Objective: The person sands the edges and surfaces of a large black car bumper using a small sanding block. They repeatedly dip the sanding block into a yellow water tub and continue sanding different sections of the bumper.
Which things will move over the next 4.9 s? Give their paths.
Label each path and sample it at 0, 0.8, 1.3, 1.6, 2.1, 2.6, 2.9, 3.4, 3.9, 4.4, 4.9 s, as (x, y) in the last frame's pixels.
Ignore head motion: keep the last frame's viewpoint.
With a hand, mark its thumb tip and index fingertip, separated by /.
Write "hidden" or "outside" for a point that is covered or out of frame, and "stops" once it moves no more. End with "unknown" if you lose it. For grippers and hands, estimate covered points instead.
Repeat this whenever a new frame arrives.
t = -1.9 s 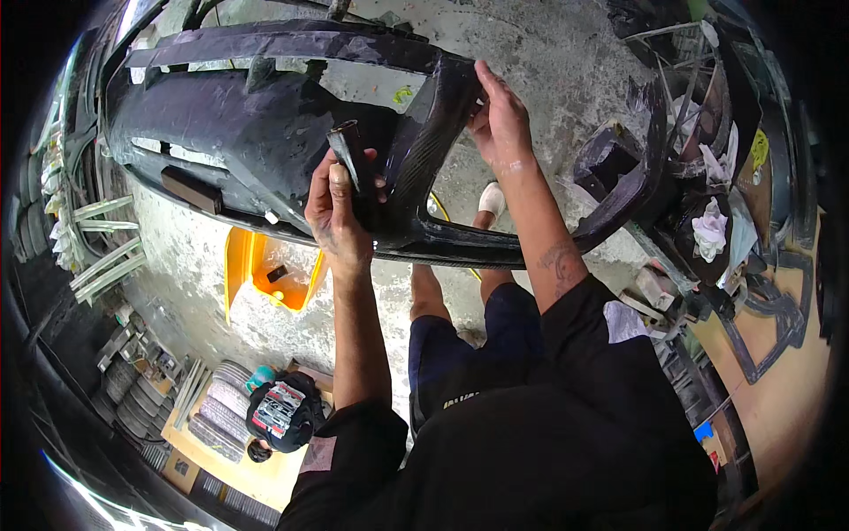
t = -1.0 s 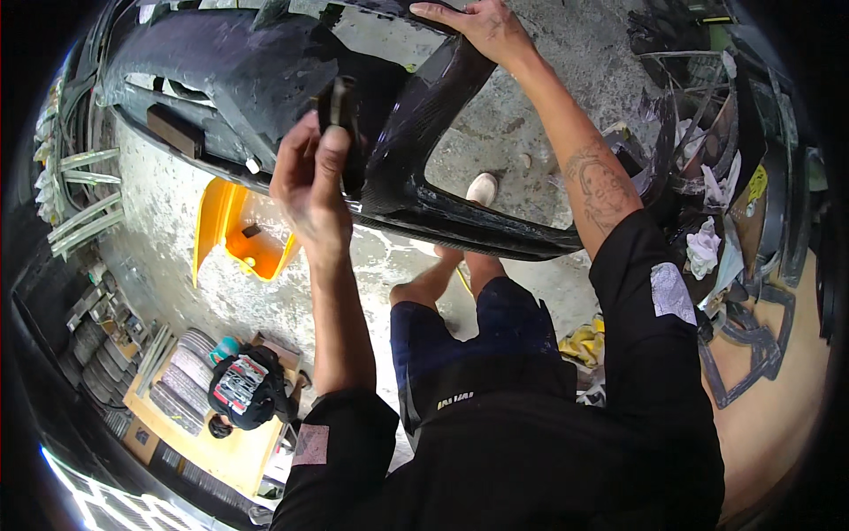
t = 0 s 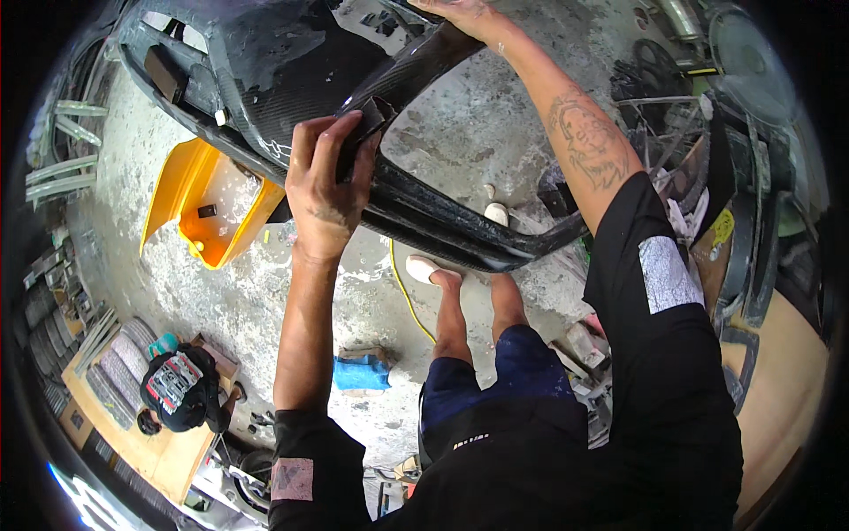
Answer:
small sanding block wrapped in black sandpaper: (362, 133) (432, 54) (433, 70) (432, 64) (435, 60) (431, 70) (432, 66) (435, 66) (436, 61) (437, 56) (438, 51)
left hand: (372, 143)/(360, 114) (436, 70)/(454, 47) (440, 80)/(456, 55) (444, 76)/(449, 59) (446, 73)/(454, 54) (435, 81)/(439, 50) (444, 74)/(453, 47) (444, 75)/(458, 55) (446, 57)/(453, 40) (443, 75)/(461, 46) (434, 75)/(459, 45)
right hand: outside/(433, 24) outside/(406, 21) outside/(412, 19) outside/(416, 26) (401, 6)/(411, 36) outside/(416, 33) outside/(414, 29) (407, 2)/(420, 35) outside/(406, 49) outside/(408, 32) outside/(408, 31)

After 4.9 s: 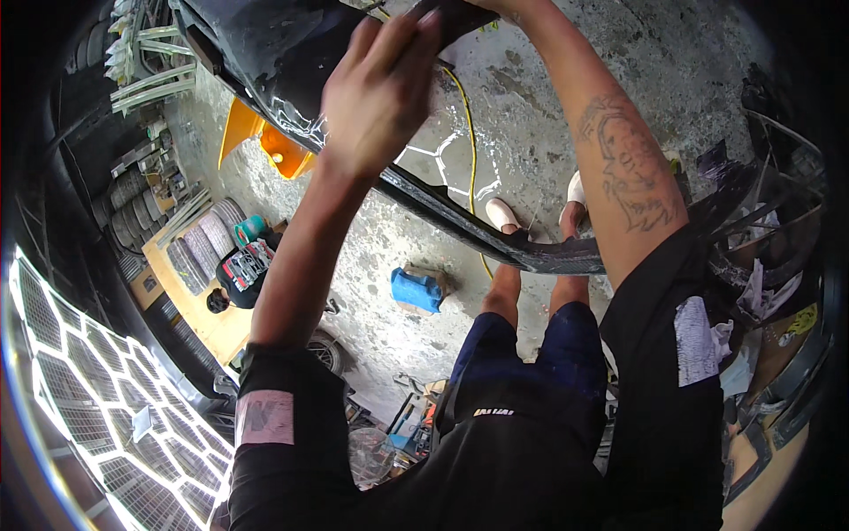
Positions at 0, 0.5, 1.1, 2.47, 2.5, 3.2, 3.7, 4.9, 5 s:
small sanding block wrapped in black sandpaper: (419, 29) (388, 64) hidden (342, 96) (357, 102) (428, 15) (360, 32) (321, 99) (324, 97)
left hand: (423, 56)/(442, 19) (404, 75)/(416, 39) (444, 39)/(460, 6) (371, 69)/(357, 45) (376, 90)/(365, 66) (439, 41)/(456, 9) (381, 27)/(367, 7) (322, 101)/(312, 87) (328, 98)/(321, 87)
right hand: outside outside outside outside outside outside outside (445, 41)/(445, 25) (453, 42)/(446, 30)

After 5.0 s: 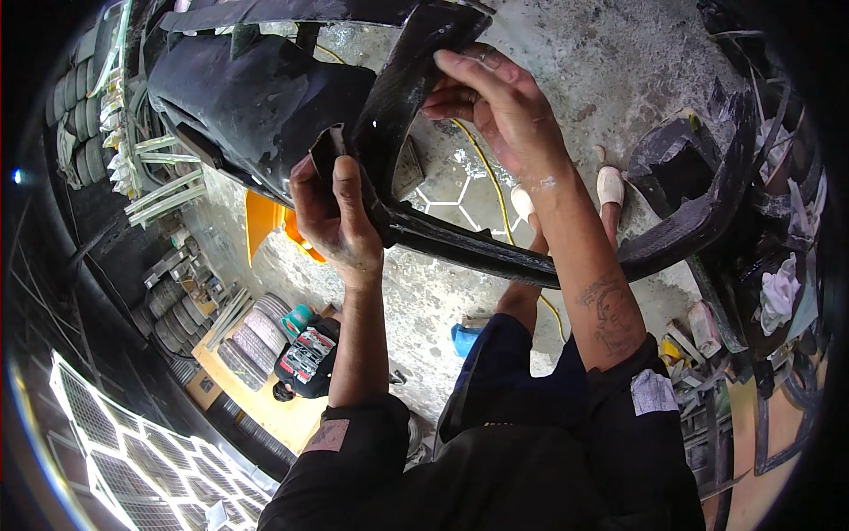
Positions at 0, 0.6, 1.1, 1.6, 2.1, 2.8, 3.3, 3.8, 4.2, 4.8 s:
small sanding block wrapped in black sandpaper: (336, 165) (425, 35) (435, 17) (310, 108) (440, 241) (351, 252) (427, 282) (490, 401) (484, 393) (424, 394)
left hand: (340, 164)/(329, 156) (444, 66)/(438, 42) (448, 54)/(451, 19) (325, 107)/(311, 97) (435, 221)/(433, 191) (339, 244)/(338, 217) (432, 285)/(429, 276) (496, 400)/(493, 398) (490, 394)/(486, 390) (429, 391)/(428, 390)
right hand: (451, 64)/(437, 57) (477, 33)/(441, 37) (470, 36)/(442, 49) (480, 29)/(449, 37) (471, 203)/(459, 169) (478, 189)/(409, 137) (505, 302)/(492, 287) (614, 233)/(613, 219) (571, 275)/(556, 247) (547, 239)/(485, 192)

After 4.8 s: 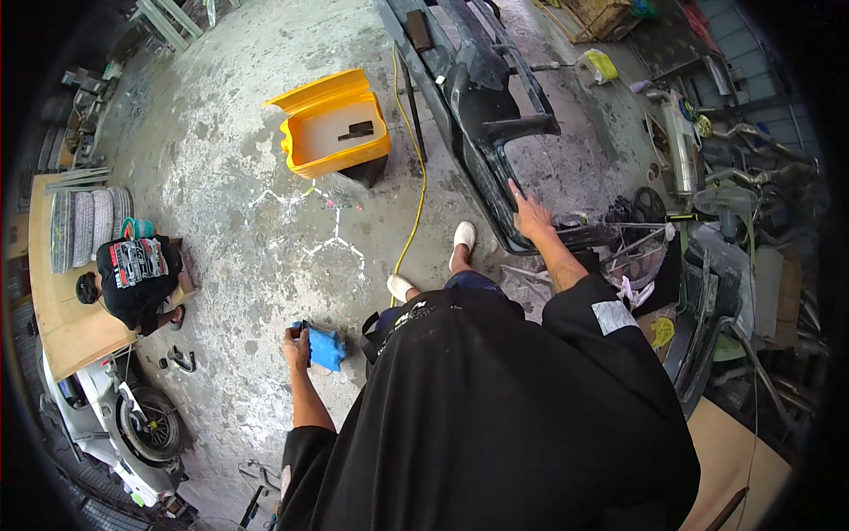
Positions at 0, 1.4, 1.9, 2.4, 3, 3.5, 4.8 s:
small sanding block wrapped in black sandpaper: (299, 332) (287, 284) (256, 166) (265, 198) (280, 159) (275, 170) (280, 177)
left hand: (307, 329)/(303, 330) (297, 279)/(290, 280) (265, 155)/(262, 155) (275, 197)/(268, 195) (287, 159)/(284, 156) (282, 171)/(279, 167) (287, 179)/(284, 174)
right hand: (516, 215)/(511, 177) (451, 95)/(456, 90) (498, 174)/(503, 175) (515, 197)/(518, 201) (521, 212)/(523, 216) (529, 237)/(535, 239) (525, 215)/(530, 223)

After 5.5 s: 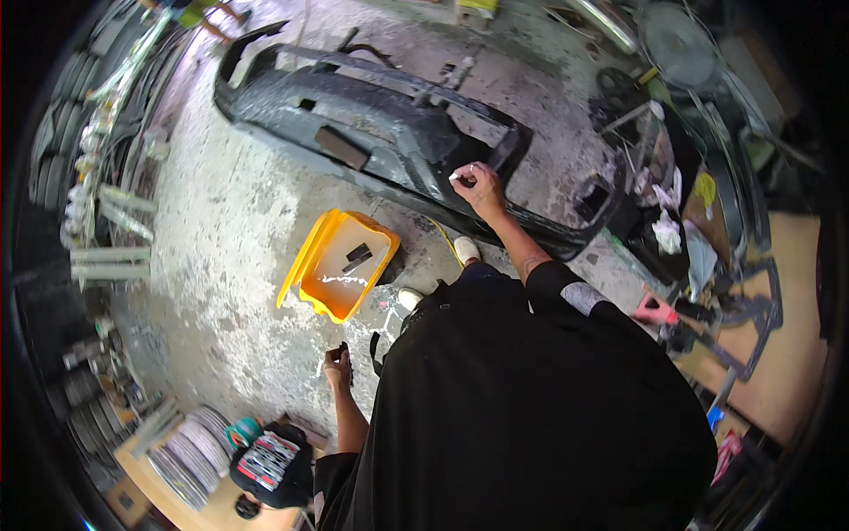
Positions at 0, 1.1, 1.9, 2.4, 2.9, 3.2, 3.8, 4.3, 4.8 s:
small sanding block wrapped in black sandpaper: (341, 354) (363, 352) (377, 350) (372, 357) (371, 366) (369, 369) (369, 367) (353, 364) (436, 327)
left hand: (346, 350)/(341, 350) (344, 350)/(353, 328) (356, 362)/(355, 345) (352, 364)/(355, 348) (338, 374)/(345, 349) (341, 375)/(350, 350) (341, 367)/(354, 351) (364, 371)/(355, 356) (439, 334)/(433, 330)
right hand: (453, 181)/(459, 174) (361, 336)/(349, 322) (384, 328)/(379, 311) (377, 345)/(373, 334) (376, 344)/(378, 338) (374, 349)/(377, 342) (371, 350)/(377, 343) (373, 353)/(363, 349) (445, 324)/(442, 314)

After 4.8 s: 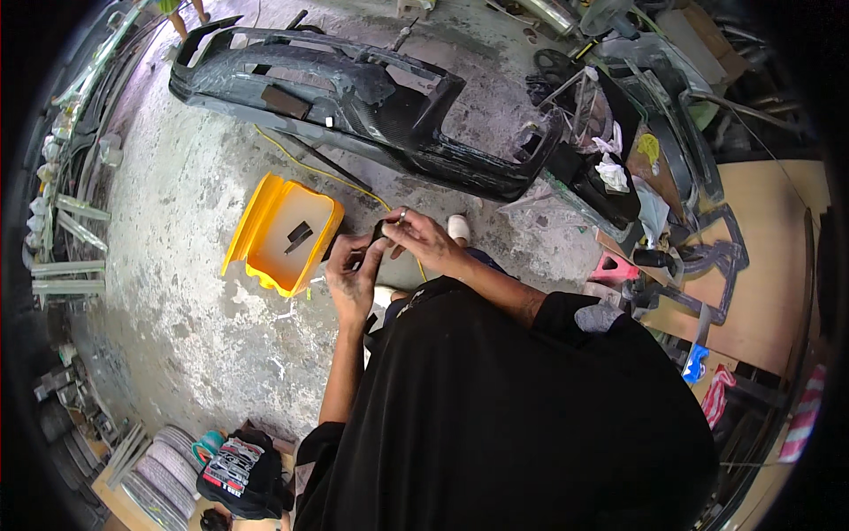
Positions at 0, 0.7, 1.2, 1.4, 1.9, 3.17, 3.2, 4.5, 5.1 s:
small sanding block wrapped in black sandpaper: (375, 239) (459, 194) (366, 245) (325, 226) (308, 217) (436, 152) (428, 149) (488, 169) (462, 154)
left hand: (379, 244)/(372, 241) (466, 192)/(459, 196) (369, 241)/(371, 250) (327, 220)/(328, 229) (308, 212)/(306, 216) (442, 150)/(435, 150) (432, 149)/(424, 147) (490, 165)/(478, 168) (468, 153)/(453, 153)
right hand: (385, 232)/(381, 228) (487, 147)/(481, 154) (391, 70)/(387, 59) (353, 56)/(345, 45) (353, 46)/(343, 44) (414, 106)/(425, 100) (413, 107)/(425, 101) (412, 101)/(420, 95) (408, 99)/(422, 98)

